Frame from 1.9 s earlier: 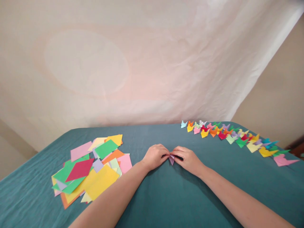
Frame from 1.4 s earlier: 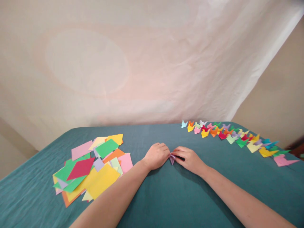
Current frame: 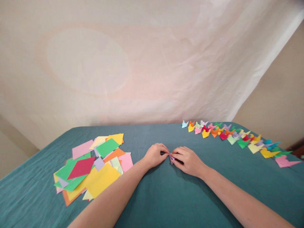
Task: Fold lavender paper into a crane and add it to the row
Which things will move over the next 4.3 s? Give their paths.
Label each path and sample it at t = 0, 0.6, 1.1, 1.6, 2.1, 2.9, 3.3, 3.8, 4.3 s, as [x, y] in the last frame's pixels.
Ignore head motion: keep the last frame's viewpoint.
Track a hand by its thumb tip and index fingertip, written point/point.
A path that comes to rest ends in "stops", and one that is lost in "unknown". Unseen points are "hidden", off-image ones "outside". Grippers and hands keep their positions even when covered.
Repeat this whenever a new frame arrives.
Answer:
right hand: [174, 160]/[169, 158] [174, 158]/[172, 163] [172, 156]/[171, 153] [173, 154]/[172, 152] [172, 154]/[172, 152] [172, 156]/[173, 153] [172, 152]/[171, 151] [171, 149]/[171, 148] [172, 154]/[169, 157]

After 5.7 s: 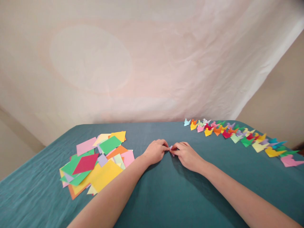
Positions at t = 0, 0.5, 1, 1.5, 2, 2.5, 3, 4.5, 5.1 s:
left hand: [164, 151]/[172, 151] [164, 152]/[171, 151] [166, 152]/[172, 152] [169, 156]/[176, 153] [166, 151]/[174, 148] [165, 150]/[173, 146] [166, 150]/[171, 146] [165, 152]/[171, 149] [171, 156]/[174, 152]
right hand: [179, 153]/[171, 157] [181, 159]/[172, 161] [182, 160]/[172, 159] [183, 160]/[172, 158] [184, 160]/[172, 159] [185, 161]/[172, 158] [182, 159]/[172, 154] [190, 163]/[173, 160] [189, 162]/[174, 163]

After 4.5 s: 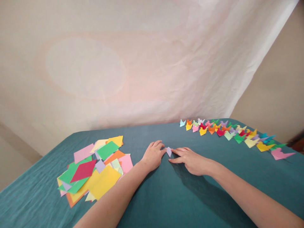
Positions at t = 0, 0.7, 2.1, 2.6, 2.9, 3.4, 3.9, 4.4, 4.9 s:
lavender folded origami paper: [169, 152] [170, 152] [169, 153] [169, 153] [169, 153] [169, 152] [168, 155] [169, 158] [168, 159]
left hand: [162, 154]/[168, 151] [167, 157]/[171, 154] [166, 163]/[174, 159] unknown

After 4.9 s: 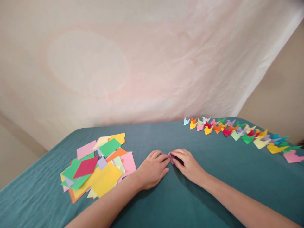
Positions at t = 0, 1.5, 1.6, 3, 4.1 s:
right hand: [174, 159]/[168, 155] [173, 161]/[168, 159] [173, 161]/[168, 159] [186, 164]/[172, 169] [177, 160]/[171, 155]

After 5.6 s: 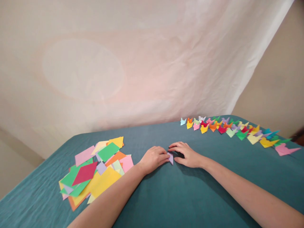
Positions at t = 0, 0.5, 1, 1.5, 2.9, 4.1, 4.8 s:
right hand: [176, 159]/[168, 152] [176, 159]/[170, 152] [175, 158]/[170, 155] [172, 155]/[170, 155] [171, 152]/[172, 154] [171, 153]/[167, 151] [171, 157]/[165, 151]

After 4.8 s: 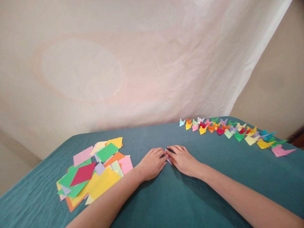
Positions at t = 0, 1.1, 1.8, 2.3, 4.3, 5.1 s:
right hand: [170, 158]/[164, 152] [174, 160]/[166, 156] [173, 161]/[170, 160] [180, 163]/[169, 160] [184, 160]/[172, 163] [183, 167]/[169, 167]

